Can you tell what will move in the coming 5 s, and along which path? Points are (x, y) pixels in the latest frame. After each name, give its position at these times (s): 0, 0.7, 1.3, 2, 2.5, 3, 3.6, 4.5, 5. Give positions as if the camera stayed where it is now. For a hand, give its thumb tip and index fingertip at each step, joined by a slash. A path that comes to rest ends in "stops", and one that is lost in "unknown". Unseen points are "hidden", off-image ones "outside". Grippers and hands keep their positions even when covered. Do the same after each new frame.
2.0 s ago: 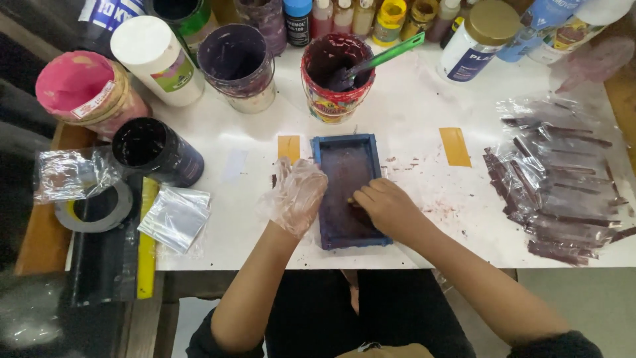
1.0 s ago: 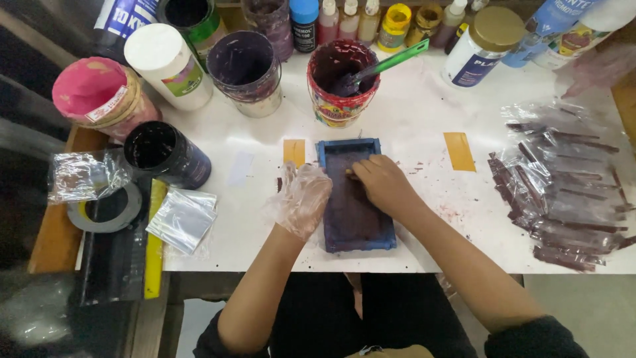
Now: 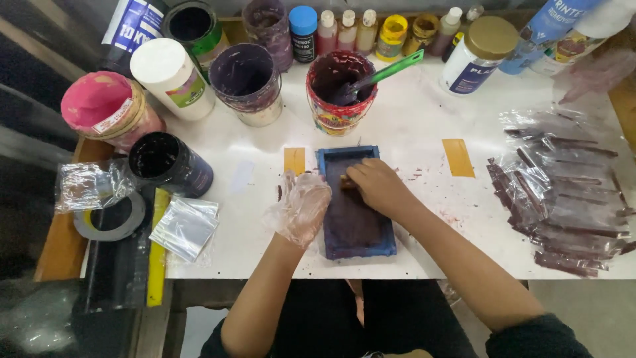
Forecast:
blue screen printing frame: (356, 202) (354, 202) (358, 200) (356, 200) (354, 202) (353, 204) (352, 202) (249, 243) (231, 253)
small yellow squeegee: (347, 180) (364, 229) (351, 191) (348, 168) (357, 230) (356, 240) (356, 240) (264, 296) (250, 305)
clear plastic sheet with dark stripes: hidden hidden hidden hidden hidden (312, 202) (312, 202) (333, 202) (330, 201)
left hand: (329, 192)/(318, 187) (326, 193)/(317, 187) (330, 193)/(321, 185) (325, 197)/(321, 184) (318, 204)/(321, 189) (296, 204)/(308, 195) (329, 249)/(323, 234) (230, 274)/(223, 280) (212, 289)/(205, 291)
right hand: (356, 179)/(349, 176) (365, 230)/(370, 229) (362, 197)/(354, 191) (357, 174)/(353, 170) (364, 238)/(356, 233) (361, 263)/(366, 246) (397, 226)/(392, 207) (372, 240)/(367, 217) (314, 252)/(310, 230)

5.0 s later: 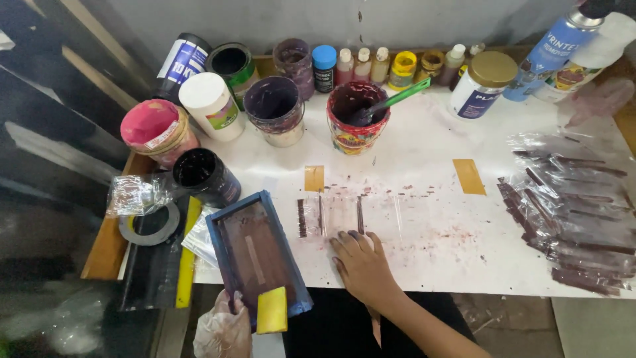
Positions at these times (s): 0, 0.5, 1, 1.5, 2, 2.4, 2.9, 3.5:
blue screen printing frame: (256, 260) (258, 258) (256, 260) (281, 254) (385, 222) (393, 220) (396, 220) (391, 225)
small yellow squeegee: (272, 309) (274, 310) (272, 312) (293, 306) (391, 267) (401, 261) stops
left hand: (238, 291)/(231, 295) (238, 291)/(232, 296) (239, 293)/(233, 297) (262, 285)/(253, 284) (359, 284)/(350, 268) (373, 243)/(364, 231) unknown
right hand: (334, 259)/(331, 239) (314, 268)/(310, 245) (305, 265)/(303, 238) (346, 261)/(341, 238) (424, 245)/(428, 223) (428, 248)/(431, 222) stops

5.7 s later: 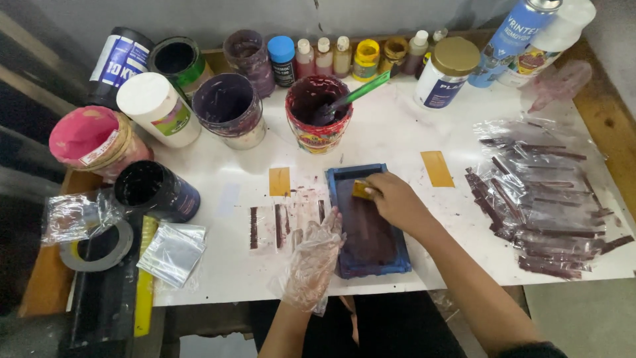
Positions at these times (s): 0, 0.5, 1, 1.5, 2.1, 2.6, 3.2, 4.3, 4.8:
small yellow squeegee: (364, 190) (367, 203) (368, 230) (364, 221) (359, 191) (365, 230) (364, 211) (378, 244) (374, 233)
left hand: (297, 227)/(317, 213) (296, 230)/(323, 209) (295, 231)/(320, 210) (297, 231)/(325, 209) (296, 230)/(325, 209) (302, 230)/(327, 208) (305, 233)/(324, 209) (319, 235)/(328, 210) (323, 238)/(329, 212)
right hand: (371, 189)/(363, 185) (382, 213)/(368, 203) (389, 233)/(373, 225) (386, 227)/(369, 220) (372, 196)/(362, 190) (374, 234)/(368, 230) (375, 215)/(367, 209) (384, 238)/(377, 237) (385, 240)/(374, 235)

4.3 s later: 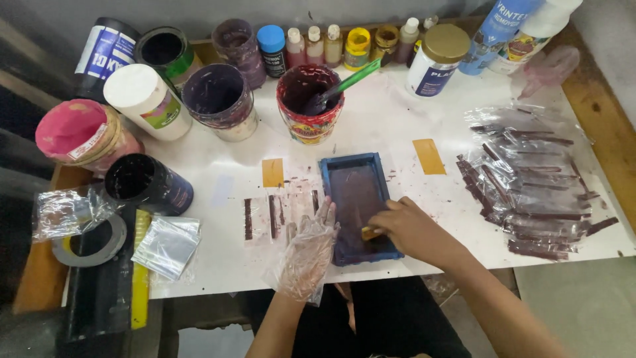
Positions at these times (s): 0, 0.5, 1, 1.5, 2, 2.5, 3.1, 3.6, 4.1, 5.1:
small yellow squeegee: (371, 233) (367, 223) (359, 196) (352, 166) (361, 178) (365, 223) (359, 195) (363, 204) (372, 229) (349, 182)
left hand: (313, 227)/(321, 201) (318, 229)/(323, 203) (320, 228)/(322, 202) (323, 229)/(323, 203) (326, 230)/(324, 204) (329, 233)/(326, 208) (332, 232)/(329, 207) (337, 230)/(333, 206) (317, 229)/(330, 204) (336, 232)/(334, 206)
right hand: (377, 227)/(370, 226) (378, 229)/(368, 224) (369, 196)/(364, 194) (357, 168)/(356, 166) (370, 181)/(364, 178) (378, 230)/(365, 223) (368, 199)/(361, 195) (378, 212)/(369, 205) (387, 247)/(371, 230) (352, 184)/(353, 183)

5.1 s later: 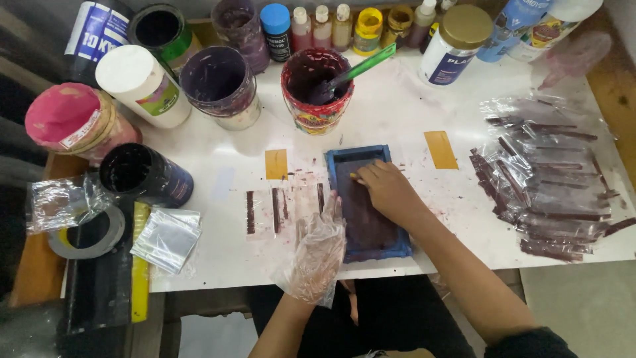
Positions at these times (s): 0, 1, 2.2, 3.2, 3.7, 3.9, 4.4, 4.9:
small yellow squeegee: (356, 176) (368, 219) (369, 227) (361, 190) (371, 229) (369, 192) (373, 236) (364, 189)
left hand: (340, 227)/(339, 200) (319, 227)/(330, 202) (317, 226)/(339, 200) (303, 225)/(327, 198) (302, 223)/(323, 198) (301, 221)/(321, 197) (301, 220)/(328, 199) (324, 226)/(338, 199)
right hand: (359, 179)/(360, 178) (373, 220)/(369, 218) (379, 228)/(370, 224) (373, 193)/(365, 188) (379, 224)/(369, 220) (383, 198)/(375, 191) (383, 242)/(375, 239) (373, 189)/(365, 187)

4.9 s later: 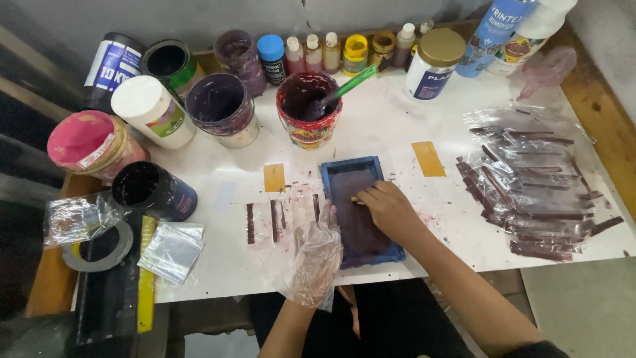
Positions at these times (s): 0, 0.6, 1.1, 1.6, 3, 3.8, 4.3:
small yellow squeegee: (357, 199) (367, 237) (360, 212) (361, 210) (365, 228) (366, 233) (355, 189)
left hand: (321, 237)/(333, 210) (314, 238)/(330, 211) (312, 234)/(330, 209) (315, 236)/(320, 216) (303, 235)/(330, 209) (323, 238)/(331, 211) (294, 228)/(329, 207)
right hand: (365, 199)/(358, 197) (377, 235)/(368, 232) (371, 214)/(361, 214) (365, 211)/(364, 206) (379, 236)/(366, 231) (373, 243)/(364, 240) (365, 192)/(359, 189)

